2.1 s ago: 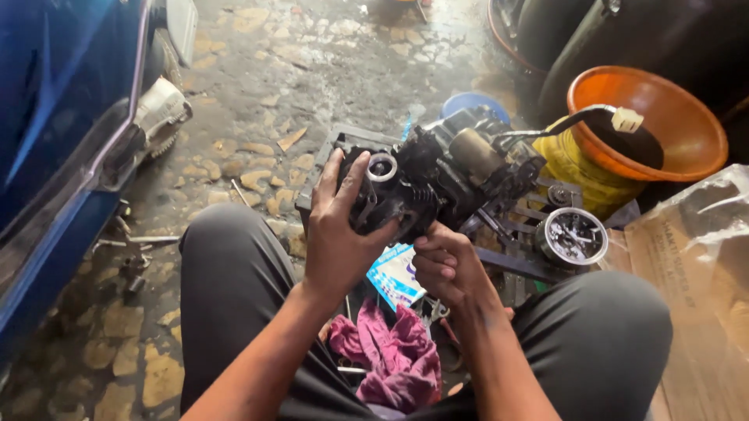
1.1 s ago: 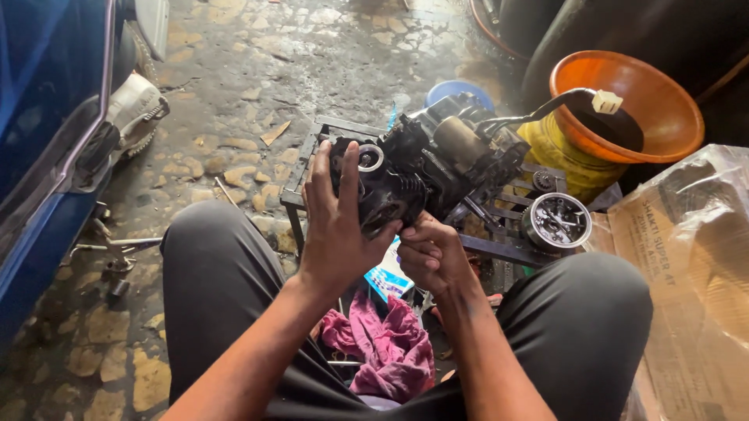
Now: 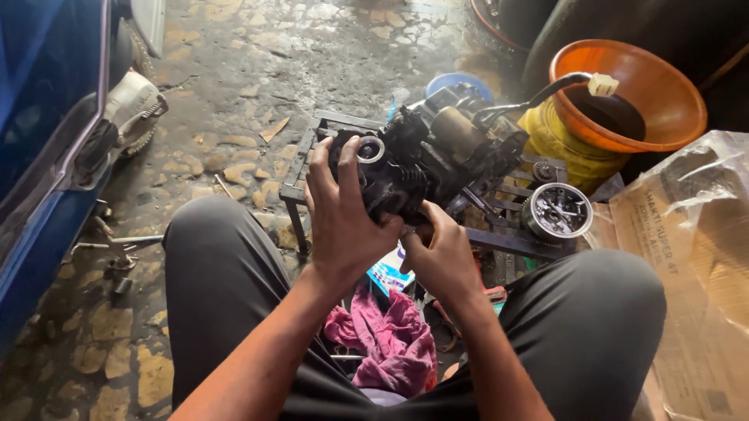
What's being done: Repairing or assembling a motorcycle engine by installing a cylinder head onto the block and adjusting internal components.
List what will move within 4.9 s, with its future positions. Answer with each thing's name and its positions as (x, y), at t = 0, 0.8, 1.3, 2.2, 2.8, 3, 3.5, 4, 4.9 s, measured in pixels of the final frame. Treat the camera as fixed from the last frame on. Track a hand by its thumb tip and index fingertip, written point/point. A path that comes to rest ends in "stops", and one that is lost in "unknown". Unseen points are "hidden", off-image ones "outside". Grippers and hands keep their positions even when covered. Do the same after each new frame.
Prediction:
left hand: (392, 214)/(353, 137) (374, 212)/(350, 162) (369, 210)/(351, 166) (379, 169)/(346, 160) (378, 171)/(348, 158) (378, 171)/(349, 159) (377, 171)/(349, 160) (378, 171)/(350, 160) (379, 178)/(330, 152)
right hand: (403, 228)/(402, 212) (376, 242)/(371, 213) (379, 233)/(373, 215) (356, 249)/(362, 222) (375, 230)/(371, 221) (358, 232)/(365, 229) (366, 231)/(367, 232) (375, 235)/(377, 209) (376, 265)/(367, 217)

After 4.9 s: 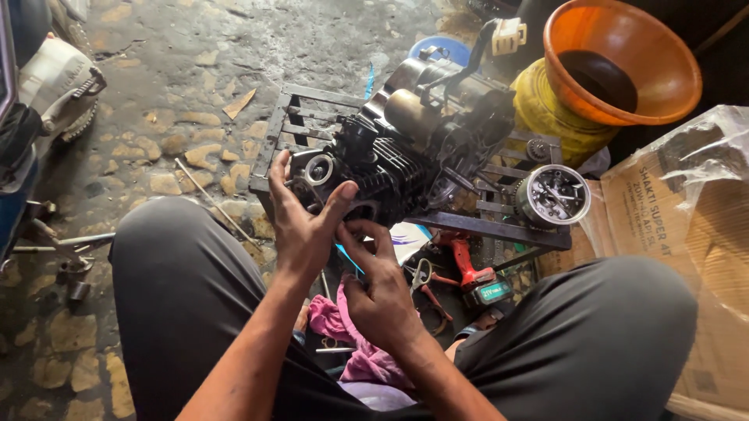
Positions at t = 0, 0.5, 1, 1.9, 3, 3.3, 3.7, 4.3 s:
motorcycle engine with black cylinder head: (400, 149) (399, 149) (393, 146) (395, 144) (400, 169) (403, 156) (405, 147) (414, 164)
left hand: (346, 181)/(288, 152) (335, 170)/(297, 160) (330, 168)/(301, 160) (333, 166)/(303, 159) (339, 174)/(300, 156) (338, 169)/(303, 156) (308, 178)/(297, 166) (301, 225)/(302, 218)
right hand: (352, 279)/(337, 226) (344, 283)/(336, 230) (340, 276)/(340, 232) (349, 255)/(349, 231) (511, 87)/(498, 85) (502, 89)/(498, 94) (450, 195)/(438, 205) outside

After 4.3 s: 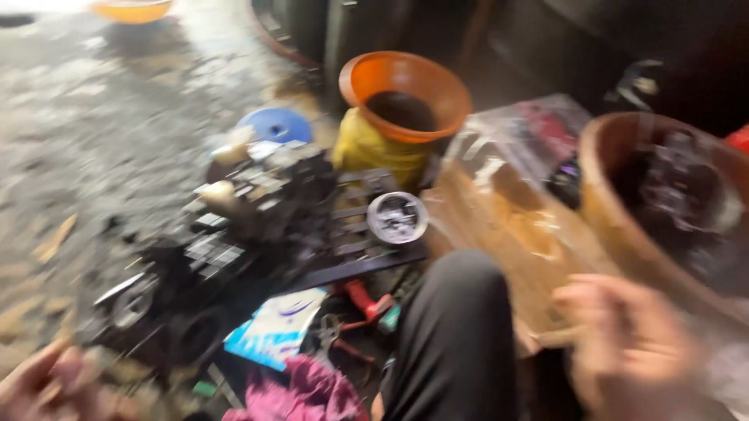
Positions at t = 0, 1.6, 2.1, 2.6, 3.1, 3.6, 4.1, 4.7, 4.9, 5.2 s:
round metal cover plate: hidden (736, 218) (736, 218) (736, 218) (736, 218) (736, 218) (705, 273) (559, 259) stops
small metal valve cover: hidden hidden hidden hidden hidden hidden (669, 263) (684, 278) (724, 292) (601, 264)
small dark engine fitting: hidden (639, 236) (636, 240) (660, 268) (631, 264) (603, 261) hidden hidden hidden hidden
right hand: (584, 296)/(578, 290) (640, 217)/(625, 212) (660, 260)/(652, 265) (687, 271)/(665, 282) (680, 284)/(640, 293) (648, 270)/(622, 257) (694, 306)/(715, 300) (716, 268)/(708, 263) (743, 270)/outside (698, 244)/(704, 249)

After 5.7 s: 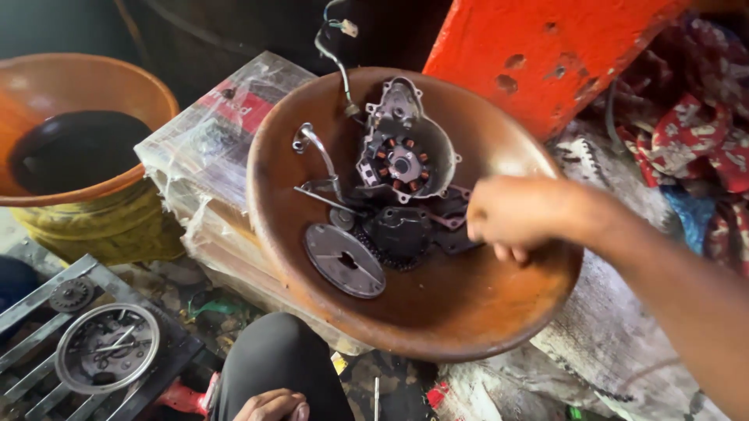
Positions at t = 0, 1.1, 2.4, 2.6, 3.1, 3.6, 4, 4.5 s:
small metal bolt: hidden (451, 398) outside outside hidden hidden hidden hidden
left hand: (304, 395)/(292, 396) outside outside outside unknown
right hand: (473, 215)/(475, 216) (474, 380)/(445, 386) outside outside outside outside outside outside

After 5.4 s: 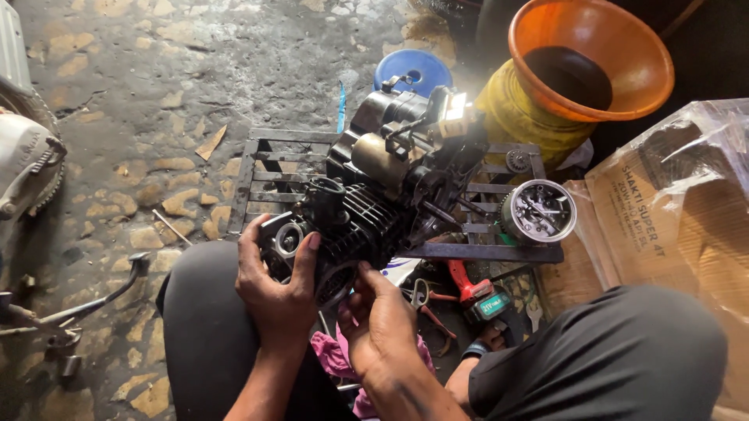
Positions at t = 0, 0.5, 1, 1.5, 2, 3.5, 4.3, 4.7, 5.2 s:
pink rag: (337, 357) (337, 357) (337, 357) (361, 364) (545, 326) (482, 324) stops
thin metal rod tool: hidden hidden hidden hidden (386, 337) (397, 316) (361, 308) (355, 304) (348, 300)
left hand: (313, 233)/(272, 214) (317, 238)/(273, 219) (314, 234)/(269, 215) (303, 231)/(260, 213) (310, 228)/(267, 212) (317, 227)/(264, 206) (320, 222)/(279, 196) (326, 223)/(289, 206) (340, 337)/(332, 328)
right hand: (367, 264)/(367, 272) (369, 266)/(364, 272) (377, 273)/(365, 288) (388, 367)/(386, 358) (552, 323)/(549, 313) (403, 325)/(411, 325) (344, 326)/(336, 328) (345, 306)/(337, 312) (345, 292)/(335, 293)

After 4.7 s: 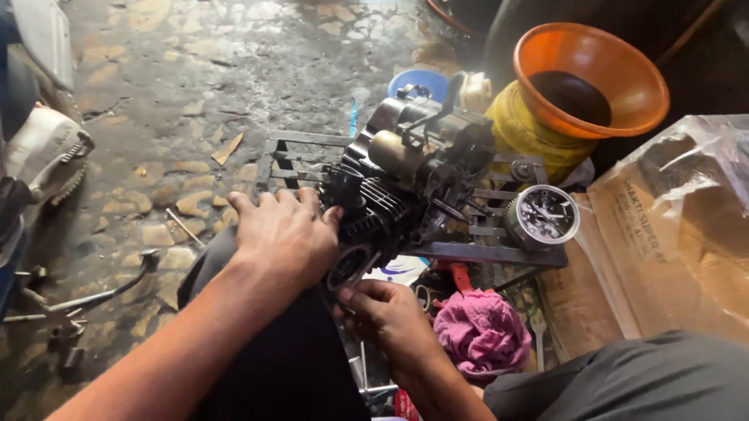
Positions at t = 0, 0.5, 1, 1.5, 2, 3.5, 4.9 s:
thin metal rod tool: (359, 280) (353, 276) (346, 272) (361, 258) (366, 241) (350, 259) (397, 236)
left hand: (334, 208)/(300, 195) (347, 298)/(339, 292) (337, 334)/(342, 320) (326, 271)/(359, 281) (351, 267)/(361, 282) (335, 263)/(342, 270) (382, 230)/(391, 239)
right hand: (347, 290)/(339, 297) (348, 276)/(338, 278) (340, 272)/(338, 277) (359, 262)/(359, 273) (355, 247)/(357, 261) (357, 244)/(362, 260) (411, 233)/(410, 233)

